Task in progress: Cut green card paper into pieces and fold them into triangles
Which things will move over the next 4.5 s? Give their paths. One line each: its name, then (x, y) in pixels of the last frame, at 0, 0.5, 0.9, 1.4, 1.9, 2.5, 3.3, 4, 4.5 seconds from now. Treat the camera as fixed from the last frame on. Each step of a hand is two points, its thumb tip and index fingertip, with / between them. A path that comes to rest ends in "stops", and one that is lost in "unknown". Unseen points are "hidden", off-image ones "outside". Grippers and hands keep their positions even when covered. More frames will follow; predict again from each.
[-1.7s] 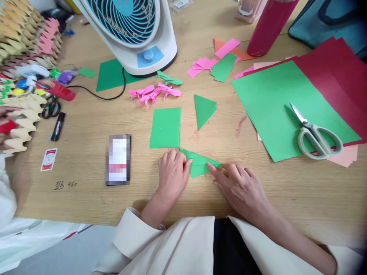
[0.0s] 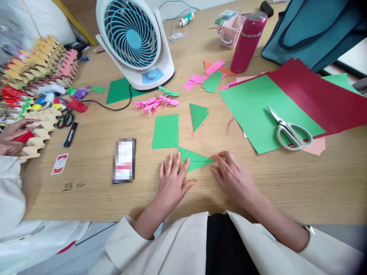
folded green paper triangle: (195, 160) (194, 162) (194, 162) (192, 144) (199, 147) (200, 152) (204, 153) (201, 146) (204, 144)
left hand: (193, 181)/(189, 160) (194, 182)/(187, 159) (192, 181)/(185, 159) (197, 146)/(191, 148) (195, 139)/(187, 149) (197, 143)/(190, 154) (199, 147)/(193, 153) (191, 141)/(196, 136) (200, 146)/(197, 152)
right hand: (214, 165)/(213, 159) (209, 165)/(212, 163) (207, 165)/(210, 170) (201, 155)/(207, 161) (198, 149)/(207, 158) (201, 146)/(208, 155) (205, 142)/(210, 154) (202, 149)/(201, 147) (202, 147)/(206, 145)

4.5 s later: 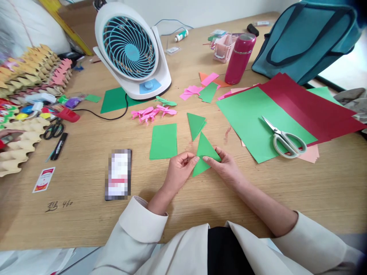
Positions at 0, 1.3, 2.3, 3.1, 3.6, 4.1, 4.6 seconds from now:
folded green paper triangle: (205, 154) (202, 161) (202, 160) (204, 159) (200, 165) stops
right hand: (203, 158)/(206, 155) (205, 155)/(204, 159) (200, 163)/(204, 160) (201, 163)/(205, 160) (205, 160)/(205, 159) (206, 160)/(206, 165) (210, 158)/(207, 164)

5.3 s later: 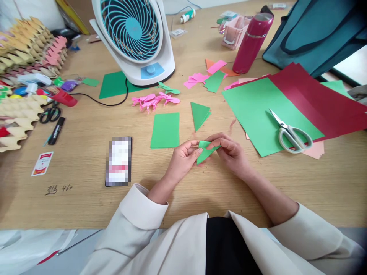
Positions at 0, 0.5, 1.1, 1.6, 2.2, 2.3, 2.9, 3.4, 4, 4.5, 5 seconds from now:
folded green paper triangle: (205, 150) (210, 150) (211, 150) (210, 151) (207, 155) (207, 155) (208, 150) (207, 150) (201, 141) stops
left hand: (206, 149)/(204, 144) (209, 151)/(204, 148) (210, 153)/(200, 154) (210, 153)/(202, 158) (207, 152)/(205, 156) (207, 152)/(204, 156) (210, 154)/(199, 158) (208, 154)/(197, 153) (201, 147)/(194, 141) (201, 147)/(194, 139) (202, 147)/(196, 156)
right hand: (216, 147)/(208, 151) (212, 148)/(212, 142) (212, 146)/(214, 146) (215, 148)/(213, 145) (216, 150)/(209, 149) (216, 150)/(209, 149) (213, 146)/(211, 142) (212, 145)/(209, 141) (209, 145)/(207, 139) (198, 155)/(200, 164) (198, 156)/(202, 163)

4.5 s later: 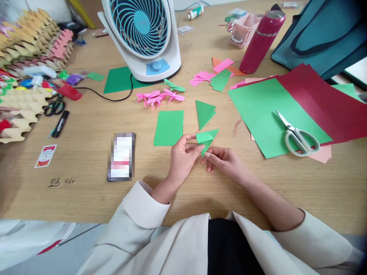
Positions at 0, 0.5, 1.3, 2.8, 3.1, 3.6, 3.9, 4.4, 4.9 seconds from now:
folded green paper triangle: (206, 140) (208, 139) (208, 140) (209, 143) (210, 145) (211, 145) (213, 145) (212, 148) (212, 149)
left hand: (205, 145)/(199, 137) (207, 146)/(199, 154) (207, 146)/(201, 154) (206, 147)/(200, 154) (204, 146)/(203, 153) (204, 146)/(203, 155) (203, 145)/(205, 150) (200, 149)/(202, 149) (198, 151)/(204, 150)
right hand: (203, 153)/(204, 163) (203, 154)/(205, 162) (204, 153)/(205, 163) (201, 157)/(204, 161) (201, 158)/(205, 162) (203, 157)/(202, 161) (207, 154)/(206, 159) (203, 159)/(205, 162) (204, 161)/(204, 165)

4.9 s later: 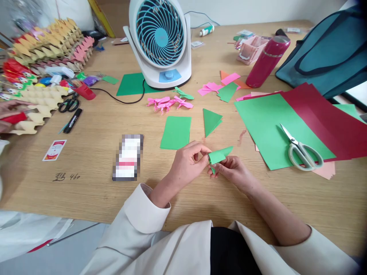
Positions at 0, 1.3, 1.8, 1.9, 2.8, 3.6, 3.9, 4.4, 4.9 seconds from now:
left hand: (205, 156)/(211, 156) (207, 151)/(209, 154) (210, 149)/(207, 153) (209, 149)/(207, 153) (203, 155)/(206, 159) (212, 152)/(209, 157) stops

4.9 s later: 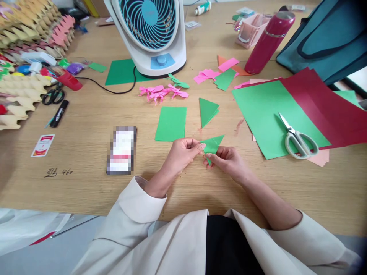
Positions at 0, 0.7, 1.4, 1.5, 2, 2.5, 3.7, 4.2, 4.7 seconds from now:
folded green paper triangle: (211, 146) (215, 148) (215, 147) (215, 147) (213, 150) (207, 139) stops
left hand: (209, 144)/(202, 152) (210, 147)/(206, 153) (210, 148)/(203, 153) (211, 149)/(203, 153) (209, 154)/(199, 158) (207, 143)/(194, 148) (213, 149)/(202, 155) stops
right hand: (204, 156)/(206, 159) (208, 151)/(208, 155) (207, 152)/(208, 155) (207, 154)/(208, 155) (209, 157)/(212, 162) (213, 149)/(212, 151) (220, 141)/(221, 149) stops

